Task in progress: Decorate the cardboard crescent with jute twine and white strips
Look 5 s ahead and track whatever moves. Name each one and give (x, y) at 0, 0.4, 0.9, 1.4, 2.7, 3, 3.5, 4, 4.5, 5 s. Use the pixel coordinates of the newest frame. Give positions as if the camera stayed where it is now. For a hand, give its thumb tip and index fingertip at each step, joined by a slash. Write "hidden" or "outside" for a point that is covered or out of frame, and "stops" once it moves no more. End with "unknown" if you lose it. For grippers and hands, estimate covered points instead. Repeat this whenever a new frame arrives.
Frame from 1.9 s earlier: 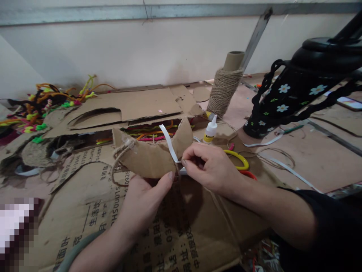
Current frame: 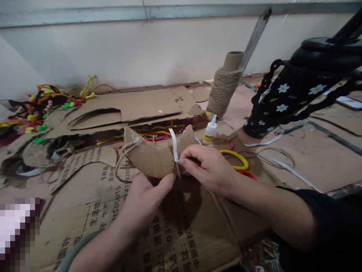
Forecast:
cardboard crescent with jute twine: (158, 159) (158, 158) (153, 158) (156, 161) (159, 165) (159, 165) (159, 165) (161, 168) (158, 162) (157, 165)
short white strip: (175, 144) (177, 146) (170, 142) (177, 151) (182, 167) (182, 166) (186, 162) stops
left hand: (179, 174)/(183, 166) (179, 174)/(184, 163) (171, 167)/(172, 151) (172, 168)/(168, 154) (180, 175)/(184, 165) stops
right hand: (181, 160)/(182, 166) (178, 167)/(176, 170) (180, 174)/(166, 165) (191, 166)/(175, 158) (187, 159)/(188, 160) (185, 163)/(180, 157) (182, 168)/(181, 159) (183, 170)/(181, 161) (181, 162)/(180, 153) (180, 165)/(179, 161)

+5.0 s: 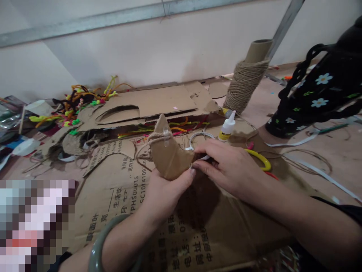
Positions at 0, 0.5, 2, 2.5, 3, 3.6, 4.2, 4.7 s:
cardboard crescent with jute twine: (173, 159) (169, 157) (170, 155) (168, 154) (164, 149) (156, 149) (160, 146) (162, 146)
short white strip: (201, 158) (198, 158) (193, 153) (190, 153) (188, 142) (173, 140) stops
left hand: (196, 167)/(193, 158) (191, 165)/(188, 155) (186, 162)/(184, 150) (182, 158)/(179, 146) (178, 154)/(174, 143) (170, 155)/(170, 147) (173, 155)/(172, 144) (174, 154)/(173, 142)
right hand: (196, 160)/(194, 157) (196, 161)/(192, 155) (203, 153)/(195, 145) (204, 153)/(198, 152) (213, 147)/(206, 131) (184, 168)/(169, 162) (188, 173)/(173, 169) (194, 160)/(182, 159)

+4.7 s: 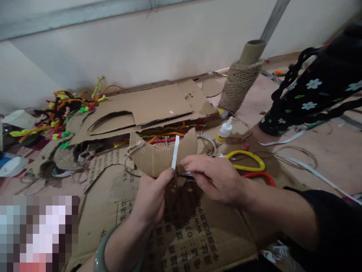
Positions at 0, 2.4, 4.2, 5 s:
cardboard crescent with jute twine: (163, 159) (166, 170) (165, 165) (168, 161)
short white strip: (175, 153) (181, 148) (180, 149) (180, 151)
left hand: (176, 167)/(173, 153) (181, 176)/(178, 167) (180, 171)/(176, 157) (176, 168)/(172, 151)
right hand: (197, 173)/(185, 173) (191, 169)/(189, 169) (197, 161)/(187, 156) (198, 146)/(200, 143)

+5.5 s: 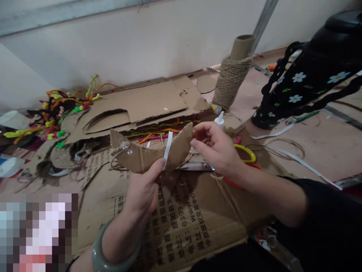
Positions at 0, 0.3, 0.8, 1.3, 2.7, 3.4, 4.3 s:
short white strip: (168, 149) (177, 152) (172, 159) (170, 151) (171, 147) (173, 147) (168, 145)
left hand: (165, 157)/(158, 141) (173, 161)/(164, 146) (166, 158)/(157, 145) (164, 158)/(156, 144) (170, 163)/(166, 147) (171, 165)/(168, 151) (170, 163)/(164, 148)
right hand: (192, 142)/(193, 133) (189, 148)/(186, 134) (185, 166)/(181, 168) (189, 169)/(181, 159) (183, 172)/(173, 171) (180, 172)/(175, 171) (188, 152)/(190, 121)

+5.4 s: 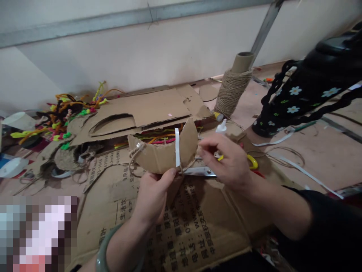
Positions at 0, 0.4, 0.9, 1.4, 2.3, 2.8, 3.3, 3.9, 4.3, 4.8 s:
short white strip: (178, 147) (180, 146) (183, 148) (184, 148) (185, 148) (184, 149) (182, 147) (185, 147) (185, 147) (181, 148)
left hand: (178, 167)/(174, 152) (181, 169)/(180, 160) (181, 171)/(183, 164) (182, 172)/(184, 165) (183, 171)/(183, 165) (182, 171)/(182, 162) (181, 170)/(182, 164) (182, 170)/(184, 166) (181, 171)/(183, 166) (180, 169)/(179, 160)
right hand: (199, 152)/(196, 148) (184, 167)/(183, 167) (185, 167)/(186, 169) (186, 167)/(186, 169) (187, 164)/(188, 166) (187, 163)/(187, 165) (186, 166)/(186, 168) (188, 165)/(188, 170) (189, 167)/(188, 170) (187, 164)/(186, 166)

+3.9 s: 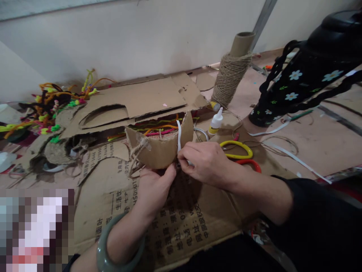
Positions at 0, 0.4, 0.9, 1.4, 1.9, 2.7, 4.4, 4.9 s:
cardboard crescent with jute twine: (161, 152) (161, 152) (158, 151) (159, 152) (156, 151) (157, 153) (160, 160) (165, 163)
left hand: (177, 161)/(179, 156) (176, 161)/(178, 156) (174, 159)/(174, 150) (175, 160)/(174, 152) (174, 158)/(173, 151) (175, 159)/(169, 151) (176, 165)/(174, 161) (179, 168)/(179, 163)
right hand: (183, 155)/(183, 160) (184, 157)/(183, 160) (182, 154)/(181, 157) (180, 155)/(181, 158) (181, 153)/(181, 157) (177, 156)/(180, 157) (181, 152)/(182, 155) (182, 147)/(186, 148)

